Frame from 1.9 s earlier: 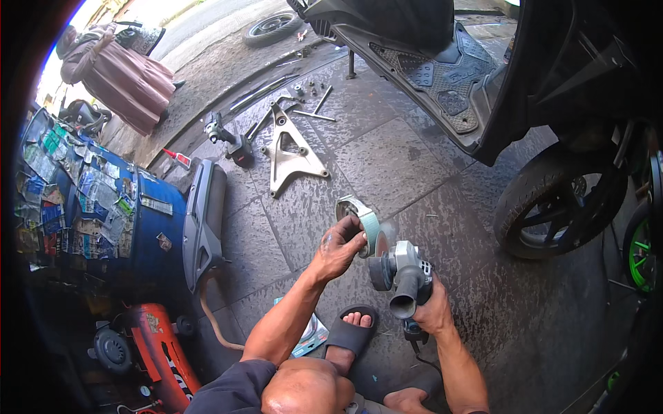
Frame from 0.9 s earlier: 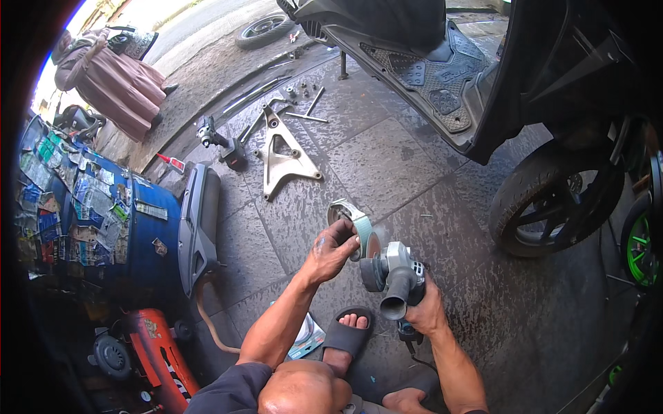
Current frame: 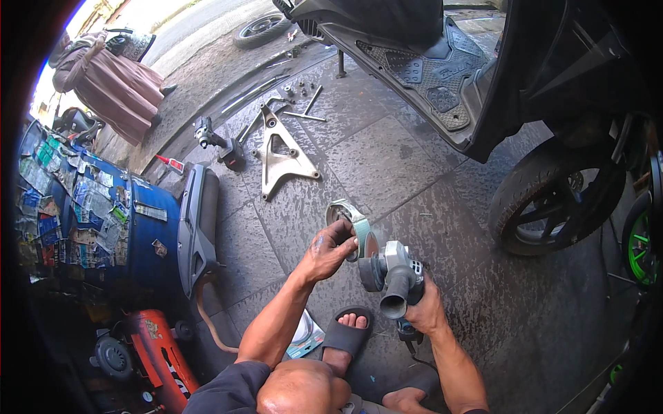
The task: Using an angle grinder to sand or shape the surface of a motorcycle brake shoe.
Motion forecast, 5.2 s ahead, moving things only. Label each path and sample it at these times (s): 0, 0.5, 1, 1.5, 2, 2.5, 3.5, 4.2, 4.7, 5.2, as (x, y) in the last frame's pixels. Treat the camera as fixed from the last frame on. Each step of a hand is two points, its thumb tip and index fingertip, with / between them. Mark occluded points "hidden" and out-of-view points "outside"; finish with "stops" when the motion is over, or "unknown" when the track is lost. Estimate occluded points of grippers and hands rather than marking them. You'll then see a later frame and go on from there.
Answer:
angle grinder with side handle: (396, 277) (395, 277) (395, 278) (394, 278) (393, 278) (393, 278) (403, 276) (414, 275) (423, 272) (421, 272)
left hand: (359, 239)/(356, 237) (359, 241)/(355, 239) (357, 243)/(352, 242) (357, 246)/(354, 243) (355, 247)/(352, 244) (355, 249)/(353, 245) (354, 251)/(357, 240) (346, 240)/(346, 235) (346, 256)/(332, 258) (334, 231)/(344, 235)
right hand: (388, 303)/(403, 274) (389, 303)/(403, 274) (389, 303)/(402, 275) (387, 304)/(402, 274) (386, 304)/(402, 273) (386, 303)/(401, 273) (392, 301)/(406, 271) (402, 298)/(414, 275) (410, 294)/(421, 272) (410, 296)/(420, 274)

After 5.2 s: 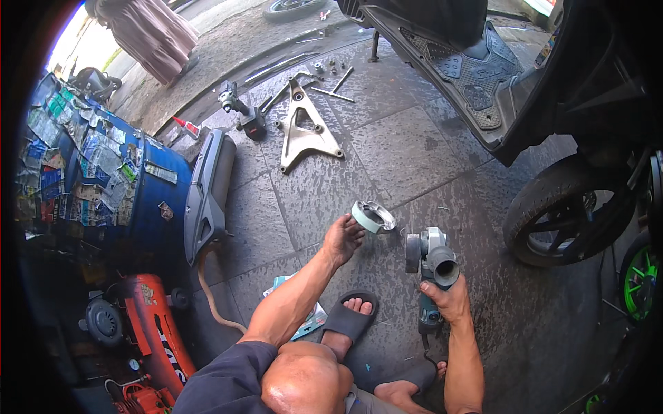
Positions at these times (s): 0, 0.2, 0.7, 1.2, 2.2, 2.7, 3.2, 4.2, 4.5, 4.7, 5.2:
angle grinder with side handle: (433, 265) (429, 264) (424, 266) (424, 272) stops
left hand: (347, 213)/(356, 219) (353, 208)/(367, 205) (363, 205)/(369, 202) (370, 205)/(373, 200) (373, 202)/(372, 201) (378, 202)/(378, 205) (375, 202)/(374, 203) (373, 203)/(375, 203) (371, 199)/(372, 199) (376, 202)/(376, 202) (381, 206)/(382, 207)
right hand: (420, 287)/(430, 266) (417, 286)/(428, 265) (411, 289)/(423, 269) (410, 294)/(425, 270) (407, 300)/(420, 273) (412, 298)/(421, 279) (402, 298)/(421, 272) stops

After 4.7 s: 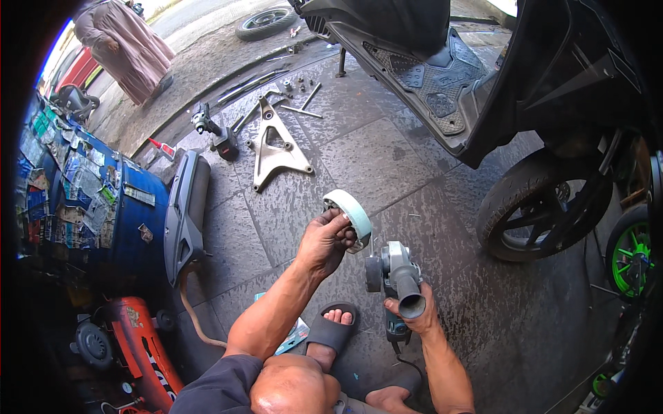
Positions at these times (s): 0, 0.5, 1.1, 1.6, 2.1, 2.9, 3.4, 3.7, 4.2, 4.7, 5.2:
left hand: (347, 212)/(348, 213) (352, 216)/(354, 217) (350, 217)/(351, 219) (352, 220)/(351, 216) (355, 222)/(353, 217) (356, 225)/(355, 224) (355, 226)/(354, 225) stops

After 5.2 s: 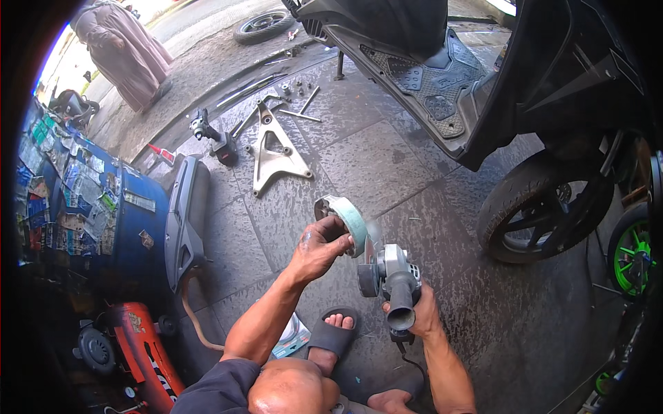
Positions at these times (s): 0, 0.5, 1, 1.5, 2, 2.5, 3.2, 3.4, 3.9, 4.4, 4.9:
left hand: (357, 237)/(356, 230) (354, 237)/(351, 236) (351, 239)/(350, 235) (351, 240)/(347, 239) (351, 242)/(348, 239) (351, 244)/(349, 240) (349, 246)/(346, 244) (350, 247)/(348, 243) (348, 248)/(344, 245) stops

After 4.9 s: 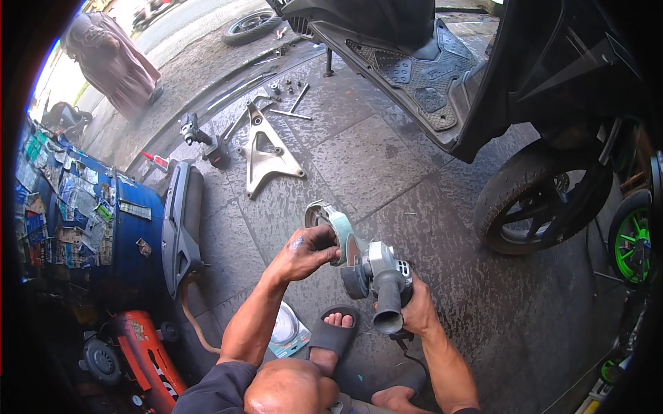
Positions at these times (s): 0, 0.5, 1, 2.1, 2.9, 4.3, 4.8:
left hand: (340, 252)/(339, 246) (340, 253)/(339, 247) (338, 257)/(339, 245) (336, 257)/(334, 251) (336, 260)/(333, 253) (332, 263)/(325, 255) (331, 265)/(326, 256)

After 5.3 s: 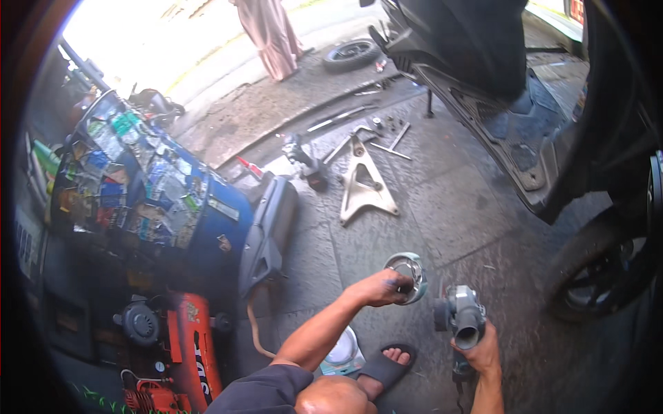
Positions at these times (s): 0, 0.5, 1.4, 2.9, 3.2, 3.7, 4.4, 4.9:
angle grinder with side handle: (462, 320) (476, 312) (445, 322) (444, 321) (443, 323) (441, 322) stops
left hand: (402, 299)/(402, 292) (388, 283)/(391, 278) (397, 253)/(404, 248) (409, 261)/(413, 252) (409, 261)/(412, 251) (411, 260)/(414, 253) (413, 262)/(415, 258) (413, 263)/(415, 259)
right hand: (448, 341)/(463, 315) (461, 333)/(476, 315) (433, 346)/(455, 320) (430, 348)/(455, 317) stops

